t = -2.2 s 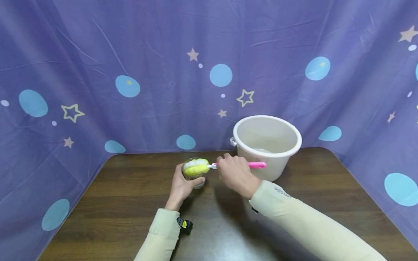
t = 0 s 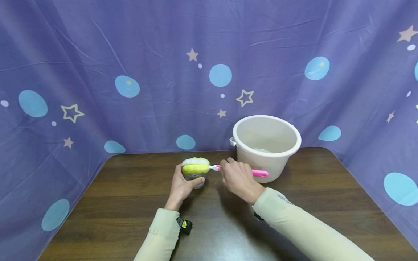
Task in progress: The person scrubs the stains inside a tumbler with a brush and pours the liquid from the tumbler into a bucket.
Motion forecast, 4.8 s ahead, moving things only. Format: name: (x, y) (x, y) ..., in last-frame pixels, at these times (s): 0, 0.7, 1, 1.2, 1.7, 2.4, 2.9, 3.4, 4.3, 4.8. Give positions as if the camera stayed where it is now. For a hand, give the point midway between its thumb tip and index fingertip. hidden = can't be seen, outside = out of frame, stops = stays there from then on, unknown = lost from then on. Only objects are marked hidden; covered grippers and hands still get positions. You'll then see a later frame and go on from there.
yellow sponge brush with pink handle: (225, 169) (226, 168) (227, 168) (227, 168) (228, 169) (227, 172) (227, 172) (227, 172) (235, 172) (240, 174)
right hand: (219, 170) (221, 168) (222, 168) (221, 169) (220, 170) (220, 174) (220, 173) (220, 174) (228, 174) (233, 175)

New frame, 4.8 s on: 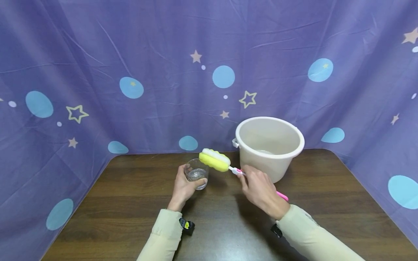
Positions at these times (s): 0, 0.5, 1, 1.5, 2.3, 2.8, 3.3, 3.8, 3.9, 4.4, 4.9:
yellow sponge brush with pink handle: (243, 175) (248, 176) (251, 179) (250, 181) (250, 185) (249, 185) (249, 187) (249, 191) stops
right hand: (236, 176) (241, 178) (244, 180) (243, 183) (242, 186) (241, 187) (242, 188) (244, 193) (244, 193) (244, 194) (241, 193)

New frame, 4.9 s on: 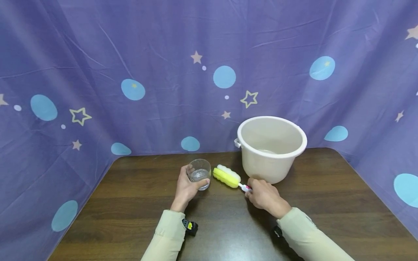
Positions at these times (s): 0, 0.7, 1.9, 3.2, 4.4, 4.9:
right hand: (243, 193) (244, 185) (260, 171) (291, 154) (291, 149) (291, 148)

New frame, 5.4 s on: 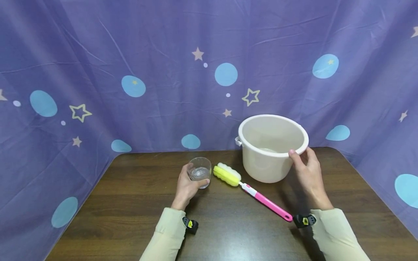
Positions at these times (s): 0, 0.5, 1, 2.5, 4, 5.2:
clear glass tumbler: (201, 173) (200, 172) (201, 172) (204, 169) (218, 150) (226, 140)
left hand: (196, 172) (196, 172) (196, 172) (201, 168) (214, 149) (222, 138)

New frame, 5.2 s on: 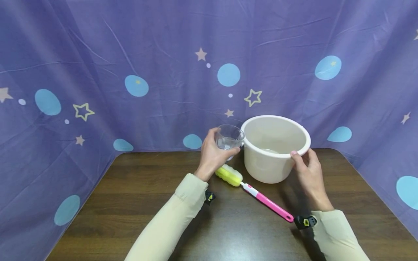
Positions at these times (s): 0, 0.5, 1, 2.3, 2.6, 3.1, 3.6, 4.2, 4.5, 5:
clear glass tumbler: (229, 140) (231, 138) (233, 135) (236, 132) (237, 132) (238, 131) stops
left hand: (224, 138) (226, 137) (228, 135) (233, 133) (234, 132) (235, 131) stops

